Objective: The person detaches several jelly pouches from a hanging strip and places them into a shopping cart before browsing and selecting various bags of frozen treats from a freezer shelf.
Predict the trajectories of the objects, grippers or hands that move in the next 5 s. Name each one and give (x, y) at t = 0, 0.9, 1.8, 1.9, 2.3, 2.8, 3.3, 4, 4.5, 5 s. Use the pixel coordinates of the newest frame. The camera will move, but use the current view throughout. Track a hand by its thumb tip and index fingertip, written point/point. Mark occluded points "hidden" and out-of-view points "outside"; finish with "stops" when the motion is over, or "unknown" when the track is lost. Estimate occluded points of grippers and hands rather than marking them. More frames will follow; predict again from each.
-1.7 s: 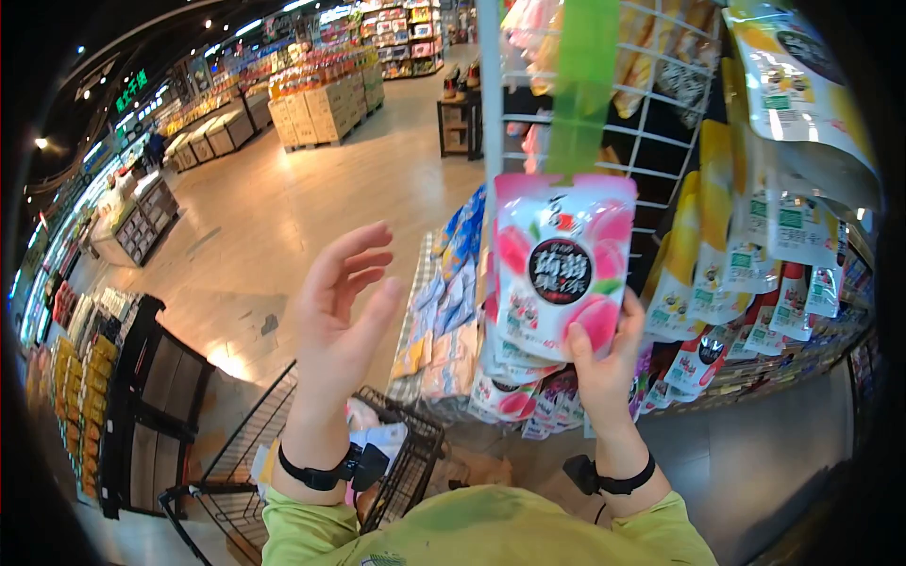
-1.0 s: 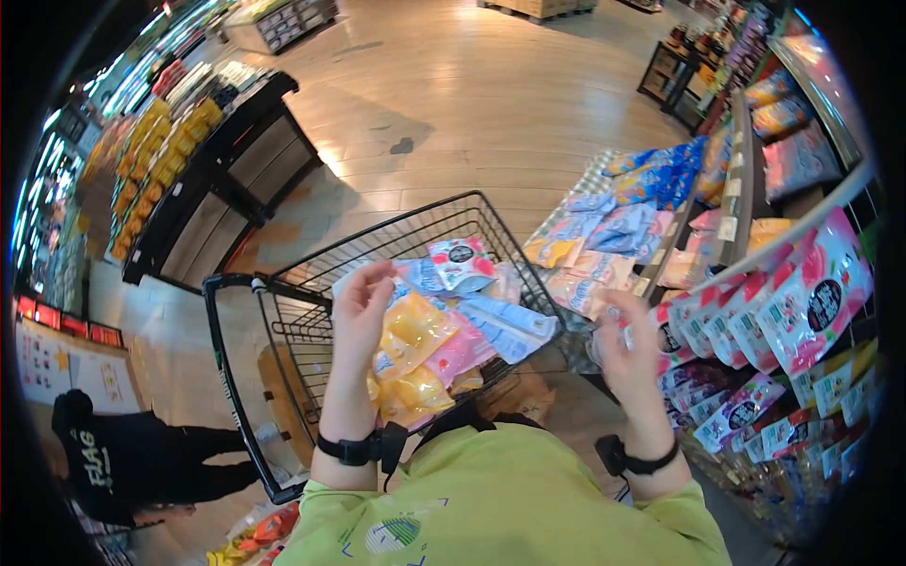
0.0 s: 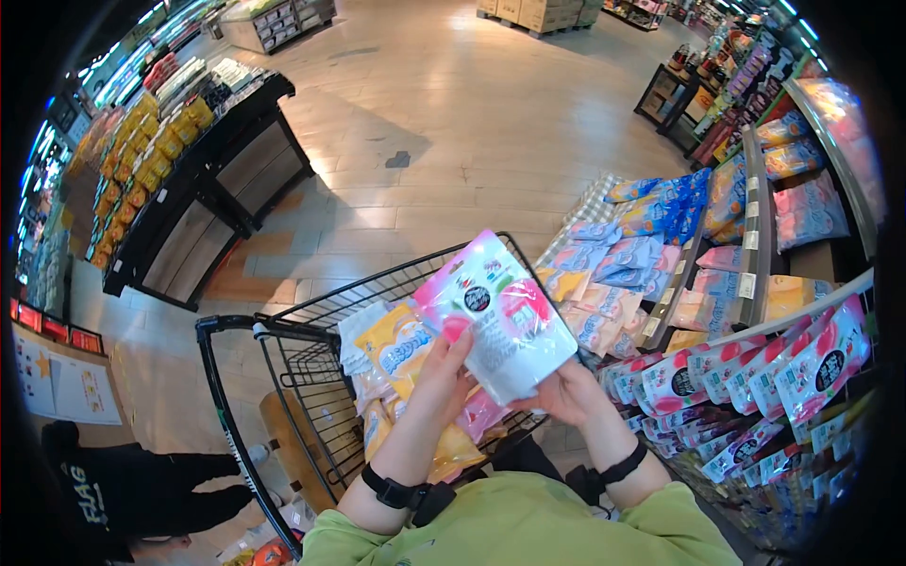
pink peach jelly pouch: (495, 320) (808, 387) hidden hidden (874, 370) (863, 363) (857, 358) (854, 348) stops
left hand: (465, 334)/(469, 324) (782, 390)/(781, 357) unknown
right hand: (550, 349)/(524, 334) (736, 487)/(790, 452) (836, 463)/(857, 428) unknown

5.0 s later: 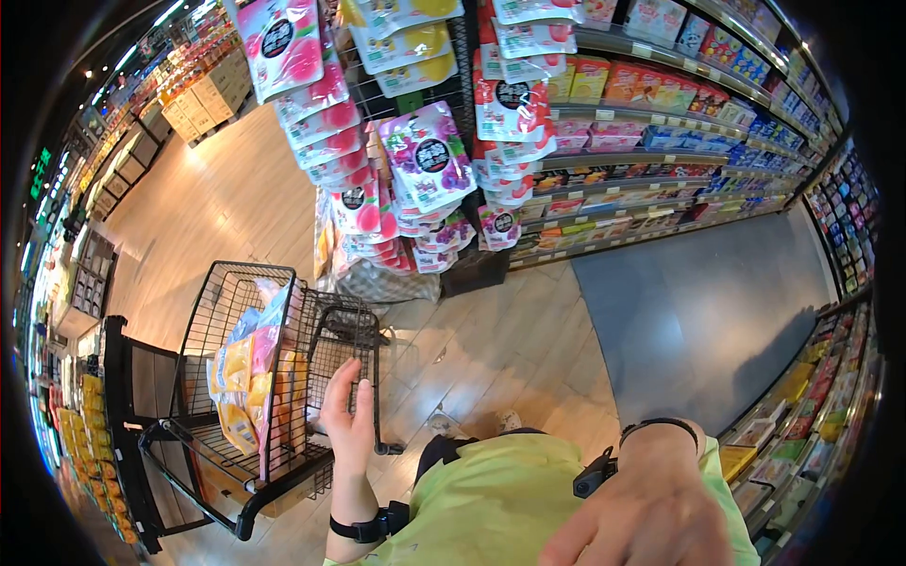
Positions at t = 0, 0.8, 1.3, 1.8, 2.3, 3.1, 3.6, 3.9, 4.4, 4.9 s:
black wire shopping cart: (262, 382) (262, 382) (236, 381) (218, 392) (209, 384) (194, 349) (158, 316) (150, 289) (152, 244) (154, 219)
yellow fruit slush bag: (235, 365) (235, 365) (235, 365) (235, 365) (235, 365) (235, 365) (235, 365) (235, 365) (235, 365) (189, 231)
left hand: (365, 385)/(357, 366) (400, 435)/(391, 423) (268, 467)/(258, 457) (258, 466)/(239, 450) (242, 456)/(231, 444) (188, 431)/(181, 427) (153, 372)/(149, 373) (147, 335)/(143, 338) (144, 272)/(135, 270) (172, 217)/(167, 229)
right hand: outside (737, 560)/outside (302, 531)/(300, 517) (282, 408)/(278, 399) (273, 354)/(250, 333) (222, 357)/(218, 352) (187, 308)/(188, 306) (177, 275)/(178, 272) (178, 233)/(179, 232) (177, 212)/(178, 211)

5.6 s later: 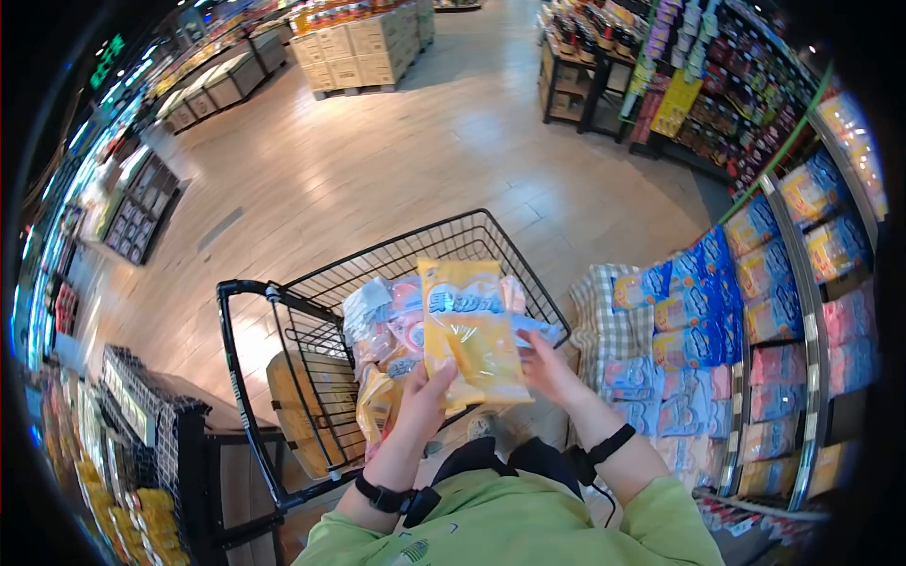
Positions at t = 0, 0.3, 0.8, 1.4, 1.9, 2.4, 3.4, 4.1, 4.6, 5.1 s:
yellow fruit slush bag: (471, 331) (536, 310) (564, 279) (599, 298) (591, 282) (582, 287) (644, 391) (646, 428) (661, 400) (713, 404)
left hand: (452, 365)/(455, 350) (525, 369)/(519, 333) (655, 369)/(660, 308) (683, 324)/(687, 307) (672, 368)/(683, 313) (658, 382)/(679, 323) (662, 442)/(671, 422) (671, 469)/(680, 456) (705, 447)/(711, 434) (780, 444)/(778, 435)
right hand: (533, 333)/(518, 333) (590, 325)/(572, 308) (716, 349)/(733, 308) (733, 342)/(725, 312) (725, 363)/(729, 324) (730, 380)/(733, 336) (747, 455)/(736, 433) (772, 472)/(766, 456) (774, 457)/(763, 447) (788, 461)/(788, 451)

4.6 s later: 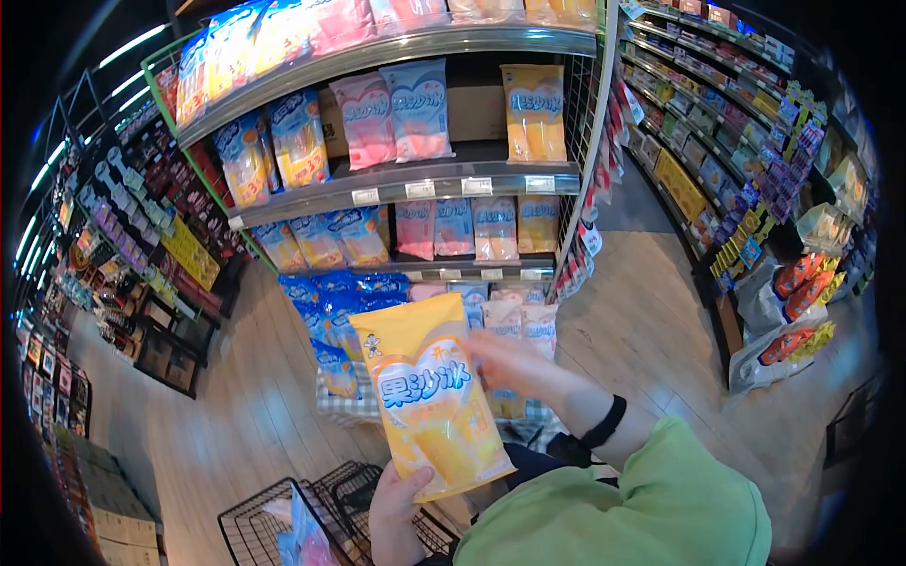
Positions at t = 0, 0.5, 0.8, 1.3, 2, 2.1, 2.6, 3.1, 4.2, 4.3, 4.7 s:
yellow fruit slush bag: (430, 396) (464, 252) (456, 243) (437, 233) (435, 217) (442, 213) (456, 142) (478, 101) (504, 121) stops
left hand: (429, 472)/(425, 440) (462, 303)/(458, 289) (456, 293)/(450, 280) (426, 285)/(428, 270) (416, 272)/(425, 251) (428, 263)/(428, 250) (454, 182)/(449, 175) (481, 131)/(475, 124) (484, 149)/(476, 133) (488, 149)/(477, 132) (494, 150)/(483, 136)
right hand: (466, 342)/(456, 346) (496, 265)/(487, 255) (487, 249)/(479, 242) (465, 238)/(462, 231) (462, 233)/(461, 219) (466, 230)/(465, 215) (490, 169)/(493, 157) (513, 127)/(513, 112) (553, 133)/(571, 122) (553, 133)/(571, 122) (560, 132)/(572, 132)

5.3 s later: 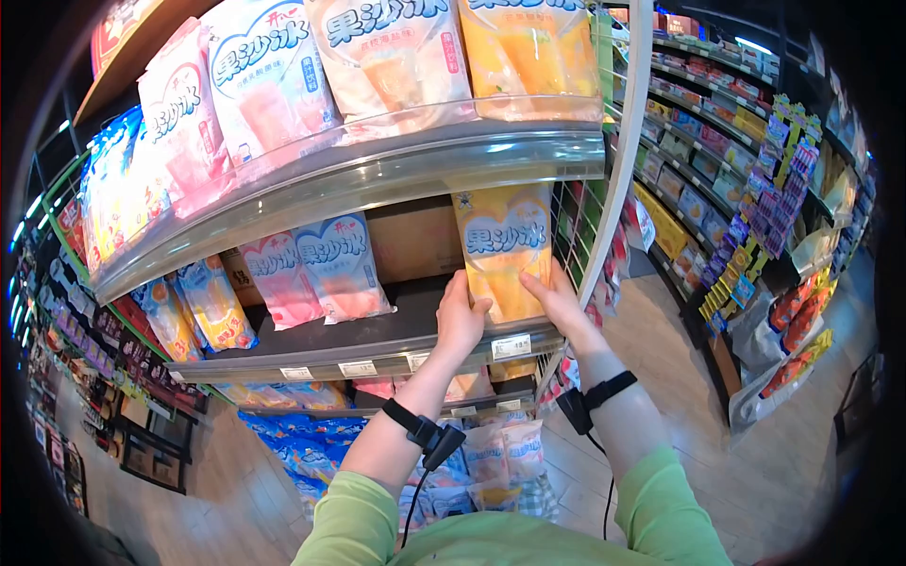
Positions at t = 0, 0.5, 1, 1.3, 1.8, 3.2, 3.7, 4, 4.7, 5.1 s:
left hand: (484, 291)/(470, 268) (478, 300)/(467, 279) (470, 292)/(460, 288) (467, 332)/(451, 307) (444, 386)/(423, 339) outside outside outside unknown
right hand: (525, 270)/(534, 251) (516, 276)/(529, 258) (528, 274)/(527, 259) (530, 274)/(536, 258) (529, 275)/(537, 261) (352, 537)/(346, 538) outside outside unknown

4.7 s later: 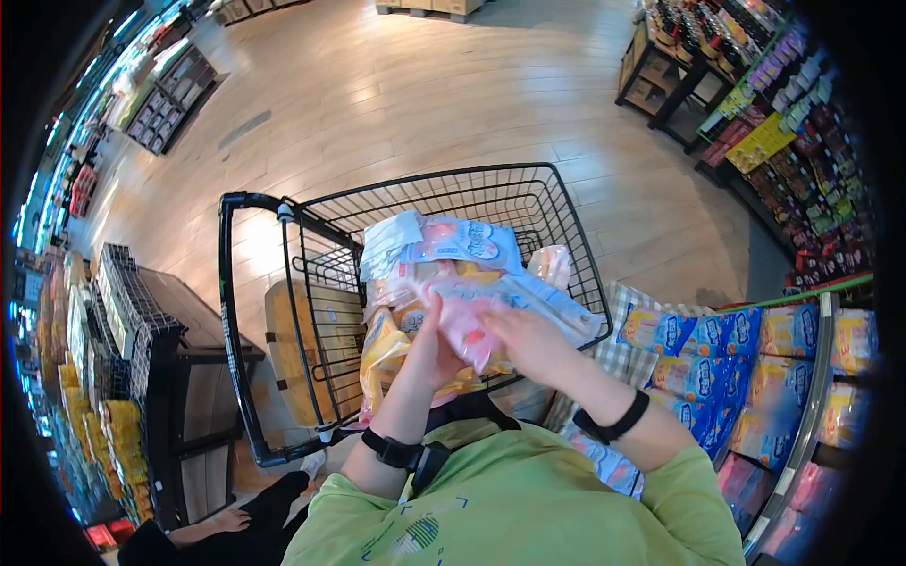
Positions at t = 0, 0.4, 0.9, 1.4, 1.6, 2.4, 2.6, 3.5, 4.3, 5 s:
pink fruit slush bag: (464, 314) (547, 317) (682, 428) (709, 506) (719, 526) hidden (826, 496) (827, 497) hidden hidden
left hand: (443, 296)/(477, 300) (559, 365)/(567, 328) (725, 446)/(727, 415) (760, 501)/(752, 505) (774, 515)/(763, 519) (820, 494)/(827, 486) (823, 489)/(831, 479) (797, 474)/(801, 475) (595, 423)/(599, 416) (482, 323)/(486, 314)
right hand: (506, 346)/(484, 317) (626, 394)/(655, 344) (701, 484)/(715, 464) (694, 547)/(710, 528) (696, 557)/(715, 539) (811, 512)/(815, 512) (808, 508)/(809, 515) (786, 512)/(797, 517) (726, 443)/(737, 427) (538, 330)/(546, 312)

